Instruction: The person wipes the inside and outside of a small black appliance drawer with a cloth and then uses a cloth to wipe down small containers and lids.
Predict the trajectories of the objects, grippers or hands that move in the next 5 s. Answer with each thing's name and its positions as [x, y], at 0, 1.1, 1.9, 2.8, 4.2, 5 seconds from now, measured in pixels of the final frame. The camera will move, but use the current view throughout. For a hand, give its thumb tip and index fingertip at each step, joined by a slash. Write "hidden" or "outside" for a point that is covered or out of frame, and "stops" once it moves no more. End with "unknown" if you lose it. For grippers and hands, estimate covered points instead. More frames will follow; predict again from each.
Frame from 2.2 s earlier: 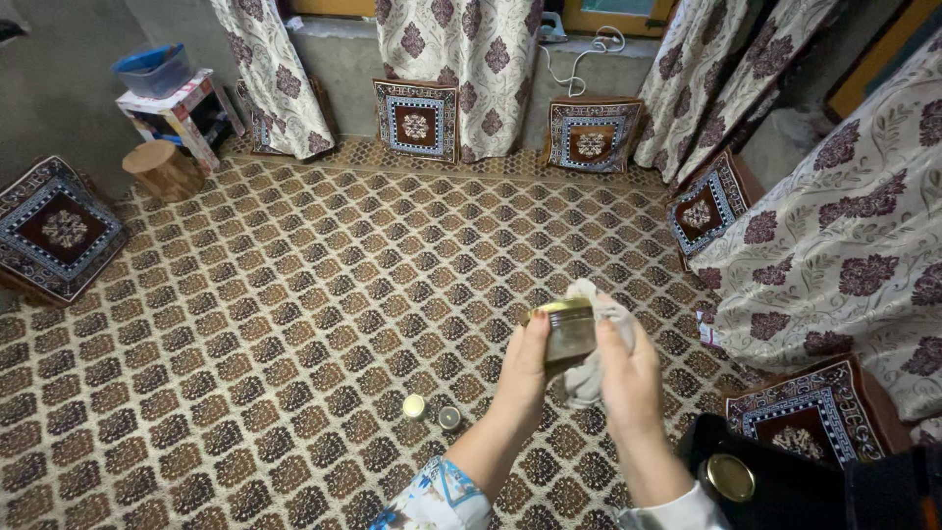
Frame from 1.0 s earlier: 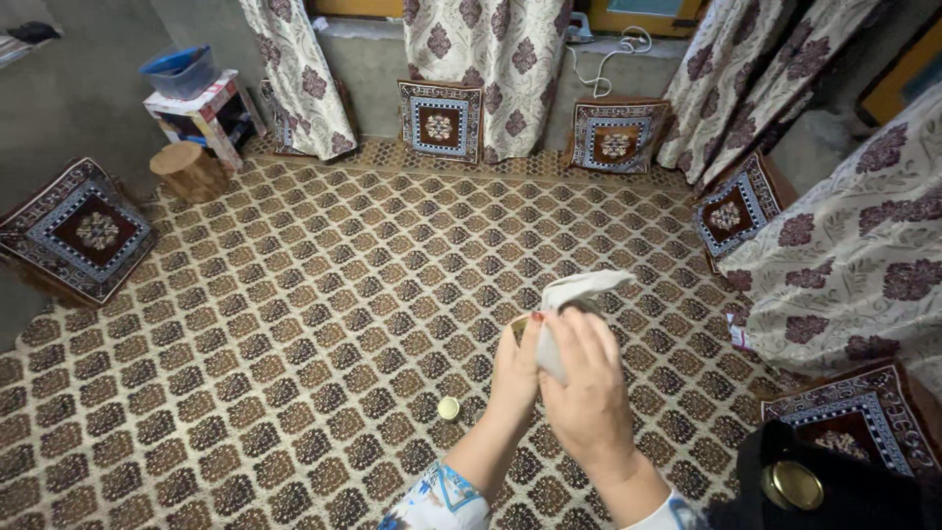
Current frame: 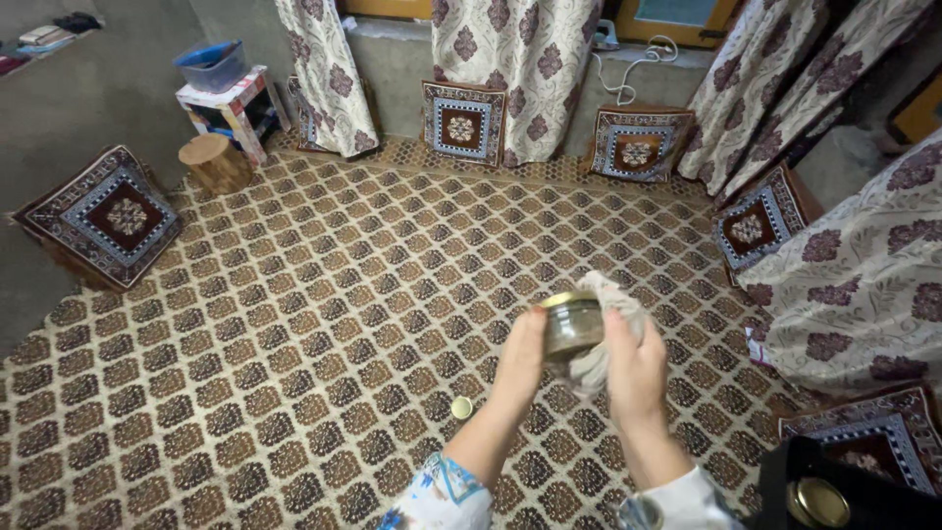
glass jar with gold lid: [571, 324] [555, 315] [553, 325] [563, 339] [569, 327] [598, 335]
light grey cloth: [606, 330] [622, 362] [587, 338] [580, 323] [604, 331] [634, 338]
left hand: [536, 308]/[555, 316] [573, 352]/[530, 273] [568, 365]/[535, 292] [581, 366]/[567, 289] [584, 365]/[558, 291] [569, 323]/[594, 328]
right hand: [621, 311]/[600, 300] [623, 327]/[615, 347] [594, 352]/[577, 316] [596, 353]/[574, 313] [608, 360]/[590, 324] [627, 307]/[627, 293]

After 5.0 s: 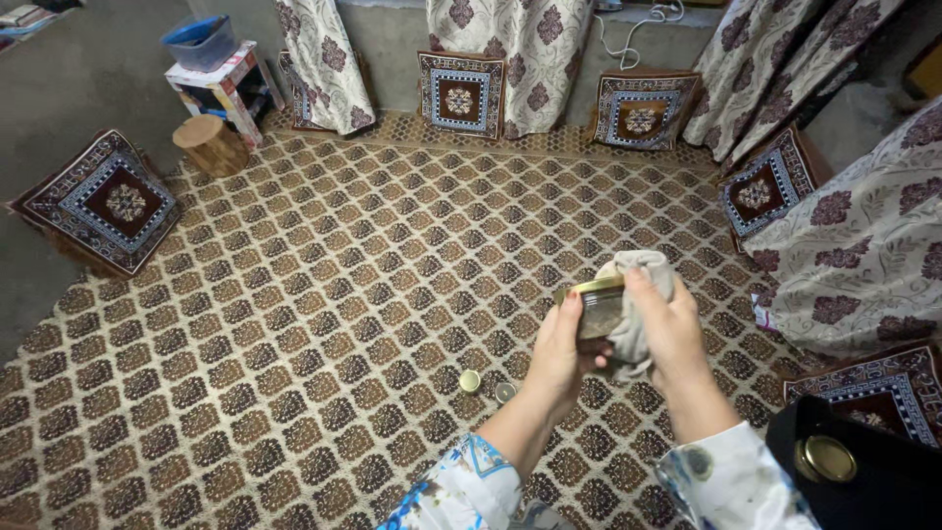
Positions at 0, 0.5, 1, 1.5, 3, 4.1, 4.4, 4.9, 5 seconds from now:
glass jar with gold lid: [601, 308] [598, 304] [615, 299] [645, 297] [656, 299] [681, 284] [649, 271] [634, 285] [634, 295]
light grey cloth: [637, 309] [638, 311] [655, 315] [690, 307] [708, 305] [697, 346] [697, 356] [661, 308] [657, 310]
left hand: [572, 296]/[596, 301] [574, 293]/[591, 293] [596, 285]/[603, 284] [645, 282]/[656, 286] [668, 289]/[651, 288] [702, 307]/[644, 248] [677, 310]/[613, 227] [651, 331]/[605, 232] [651, 336]/[613, 241]
right hand: [631, 278]/[630, 264] [634, 278]/[639, 257] [655, 290]/[668, 265] [680, 309]/[695, 280] [688, 314]/[705, 287] [733, 280]/[687, 266] [710, 300]/[677, 306] [652, 318]/[653, 290] [635, 328]/[637, 296]

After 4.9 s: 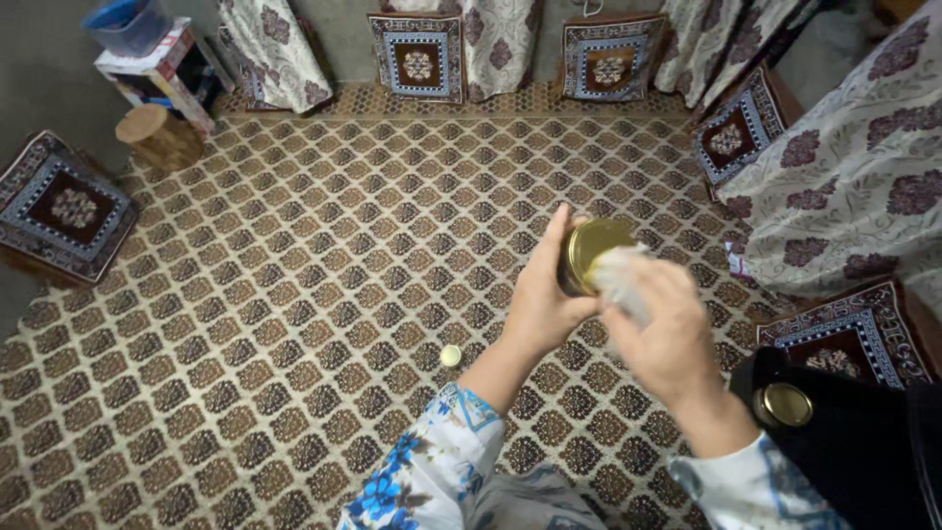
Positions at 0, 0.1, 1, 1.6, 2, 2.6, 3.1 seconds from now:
glass jar with gold lid: [596, 256] [597, 267] [716, 363] [780, 454] [747, 443] [722, 428] [742, 414]
light grey cloth: [623, 280] [619, 282] [703, 468] [742, 497] [709, 475] [695, 468] [719, 444]
left hand: [617, 302]/[562, 203] [617, 307]/[571, 211] [735, 411]/[696, 301] [690, 422]/[675, 395] [665, 401]/[654, 393] [664, 398]/[657, 394] [666, 390]/[656, 385]
right hand: [614, 291]/[613, 261] [598, 302]/[598, 269] [748, 391]/[719, 379] [782, 473]/[778, 469] [753, 458]/[752, 458] [729, 444]/[731, 446] [758, 433]/[762, 433]

